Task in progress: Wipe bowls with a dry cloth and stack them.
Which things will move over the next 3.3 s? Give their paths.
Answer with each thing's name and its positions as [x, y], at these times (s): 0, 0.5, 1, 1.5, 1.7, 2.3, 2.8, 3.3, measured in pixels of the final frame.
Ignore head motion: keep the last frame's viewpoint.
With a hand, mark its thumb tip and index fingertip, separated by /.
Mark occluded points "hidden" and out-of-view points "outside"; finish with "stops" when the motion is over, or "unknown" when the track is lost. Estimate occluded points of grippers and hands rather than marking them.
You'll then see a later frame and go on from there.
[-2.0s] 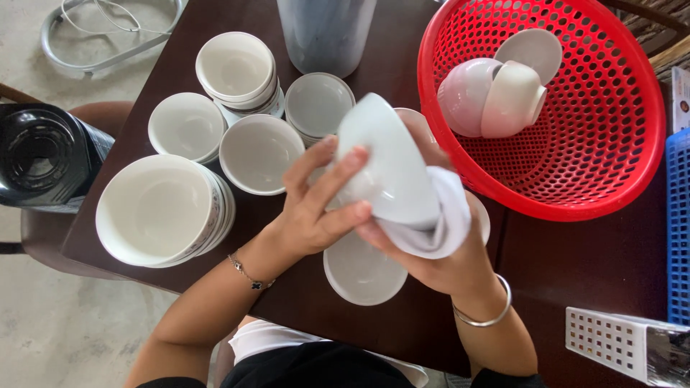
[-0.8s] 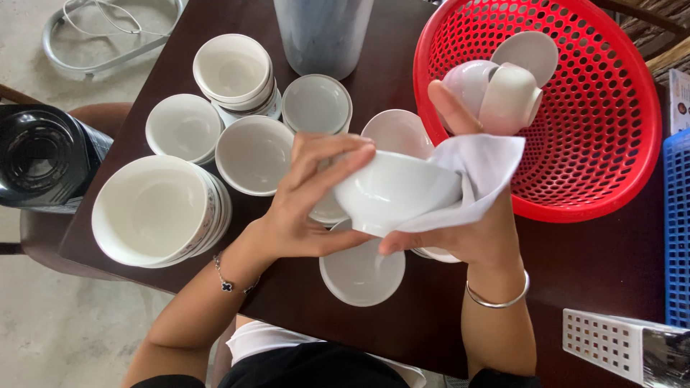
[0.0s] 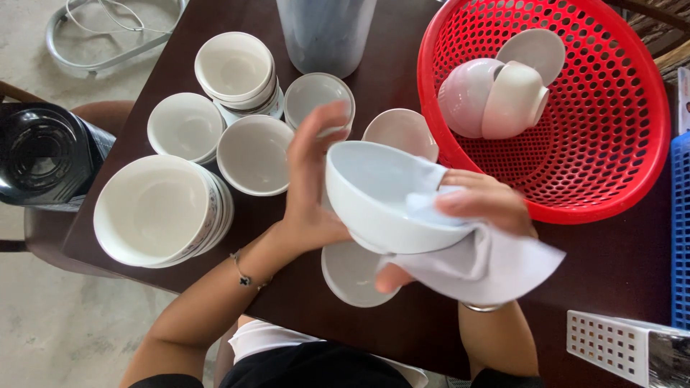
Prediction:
white cloth: [485, 259] [451, 253] [401, 246] [459, 239] [437, 243] [438, 286] [360, 270] [398, 271]
bluish-white bowl: [397, 199] [384, 205] [387, 181] [388, 163] [382, 169] [385, 199] [338, 228] [346, 226]
left hand: [391, 230]/[321, 107] [387, 231]/[348, 149] [377, 220]/[379, 204] [304, 195]/[349, 108] [335, 198]/[334, 107] [390, 230]/[332, 171] [269, 149]/[407, 185] [254, 281]/[364, 139]
right hand: [363, 270]/[407, 195] [361, 274]/[414, 172] [342, 240]/[351, 191] [370, 244]/[440, 178] [347, 261]/[400, 199] [341, 307]/[415, 255] [315, 294]/[298, 342] [336, 316]/[362, 281]

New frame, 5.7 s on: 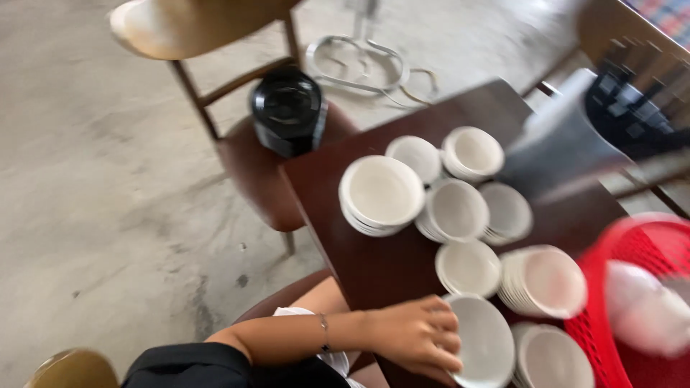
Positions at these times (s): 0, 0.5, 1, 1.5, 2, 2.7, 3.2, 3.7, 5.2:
white cloth: hidden [674, 344] [663, 350] [674, 375] outside outside [620, 351] [576, 324] [585, 337]
bluish-white bowl: [477, 341] [525, 359] [572, 358] stops
cream bowl: [660, 321] [660, 321] [674, 316] [646, 324] outside [582, 322] [536, 302] [587, 316] [594, 294]
left hand: [448, 384]/[451, 372] outside/[499, 383] [576, 305]/[581, 303] [574, 288]/[578, 286] [571, 307]/[585, 267] [537, 304]/[613, 282] [508, 251]/[533, 287] [531, 300]/[592, 269] [558, 316]/[565, 333]

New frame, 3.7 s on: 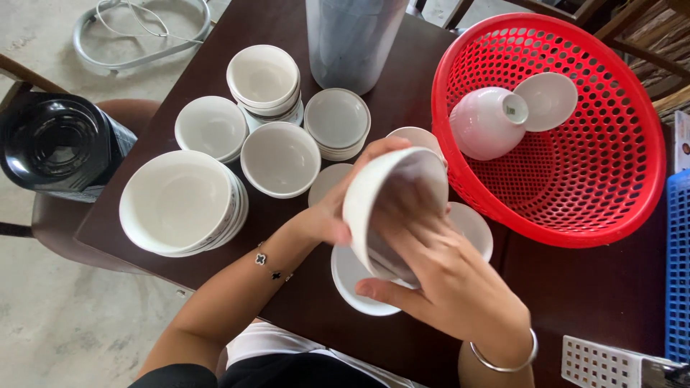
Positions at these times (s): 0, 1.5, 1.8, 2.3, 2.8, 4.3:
white cloth: [397, 221] [400, 235] [406, 244] [397, 262] [427, 247] [454, 222]
cream bowl: [395, 210] [388, 183] [389, 179] [378, 181] [400, 185] [414, 172]
left hand: [341, 231]/[405, 145] [406, 207]/[398, 232] [416, 219]/[358, 171] [376, 238]/[376, 124] [351, 163]/[405, 165] [383, 197]/[389, 138]
right hand: [360, 290]/[369, 208] [363, 258]/[436, 151] [372, 250]/[387, 211] [375, 254]/[381, 199] [385, 241]/[419, 224] [417, 212]/[425, 177]

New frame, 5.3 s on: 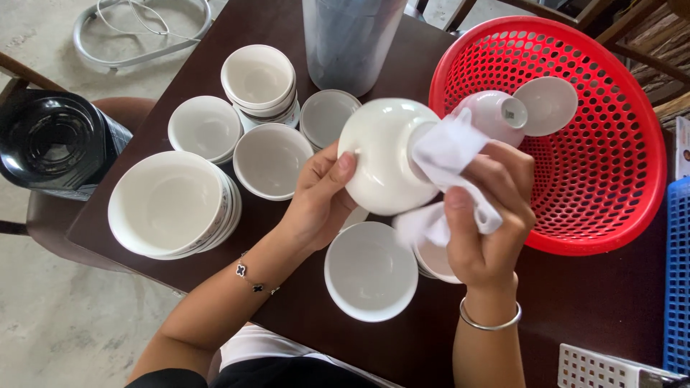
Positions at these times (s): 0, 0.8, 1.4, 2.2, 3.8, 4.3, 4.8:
white cloth: [447, 172] [406, 172] [550, 186] [561, 112] [437, 290] [479, 204] [414, 204]
cream bowl: [388, 155] [388, 144] [414, 228] [339, 296] stops
bluish-white bowl: [493, 116] [493, 116] [493, 116] [493, 116] [385, 183] [332, 193] [344, 227]
left hand: [347, 155]/[381, 139] [374, 192]/[389, 162] [362, 273]/[389, 250] [385, 260]/[402, 238] [368, 277]/[320, 128] [339, 246]/[327, 134] [338, 253]/[378, 163]
right hand: [455, 188]/[451, 170] [400, 203]/[402, 176] [604, 156]/[576, 154] [554, 136]/[566, 116] [475, 222]/[420, 184] [477, 207]/[489, 178] [396, 211]/[415, 187]

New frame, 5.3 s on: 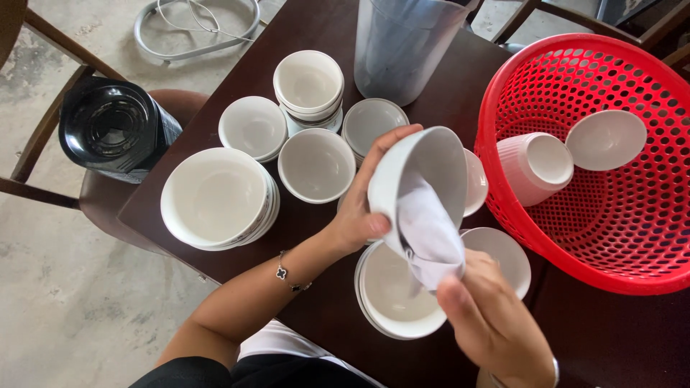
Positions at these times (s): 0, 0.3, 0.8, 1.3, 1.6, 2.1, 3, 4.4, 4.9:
white cloth: [429, 232] [480, 217] [428, 195] [468, 215] [398, 237] [534, 254] [548, 225] [435, 209] [443, 191]
bluish-white bowl: [418, 189] [421, 210] [405, 194] [425, 197] [405, 193] [441, 226] [446, 260] [429, 167] [419, 210]
left hand: [387, 228]/[411, 131] [425, 287]/[420, 164] [415, 280]/[385, 151] [441, 255]/[420, 209] [332, 192]/[401, 146] [439, 292]/[389, 140] [386, 197]/[409, 199] [362, 138]/[407, 139] [394, 158]/[441, 175]
right hand: [441, 282]/[431, 278] [415, 301]/[416, 245] [438, 252]/[422, 180] [430, 289]/[419, 231] [393, 266]/[401, 234] [472, 292]/[475, 226] [509, 237]/[497, 227] [444, 252]/[433, 233] [447, 230]/[446, 195]

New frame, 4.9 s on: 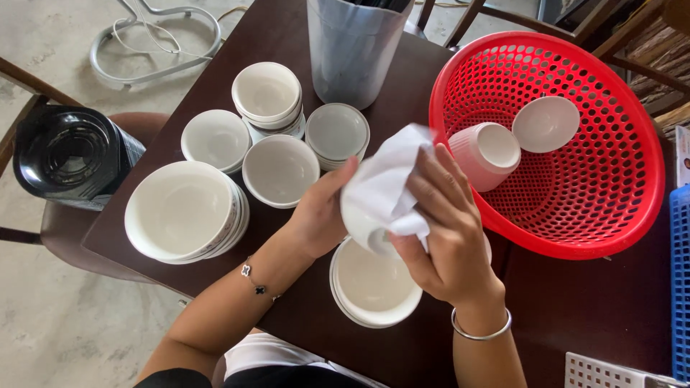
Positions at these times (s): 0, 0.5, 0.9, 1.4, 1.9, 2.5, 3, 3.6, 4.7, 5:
white cloth: [390, 183] [404, 202] [395, 212] [370, 213] [574, 219] [610, 195] [528, 188] [531, 189] [508, 275] [467, 247]
bluish-white bowl: [375, 205] [363, 153] [374, 164] [368, 158] [354, 127] [392, 259] [386, 279] [375, 274] stops
ribbed bowl with dark rim: [485, 154] [485, 154] [485, 154] [485, 154] [485, 154] [485, 154] [485, 154] [500, 123] [392, 179] [372, 187]
left hand: [348, 158]/[395, 170] [308, 128]/[354, 123] [318, 132]/[368, 135] [315, 157]/[359, 141] [374, 197]/[374, 172] [350, 298]/[378, 301] [340, 355]/[369, 314] [359, 216]/[371, 180] [323, 150]/[380, 163] [323, 174]/[370, 158]
right hand: [397, 219]/[395, 187] [404, 229]/[408, 199] [388, 241]/[394, 215] [377, 248]/[383, 216] [564, 165]/[564, 161] [636, 167]/[627, 151] [502, 139]/[530, 113] [486, 157]/[529, 90] [549, 247]/[541, 208] [489, 225]/[530, 221]

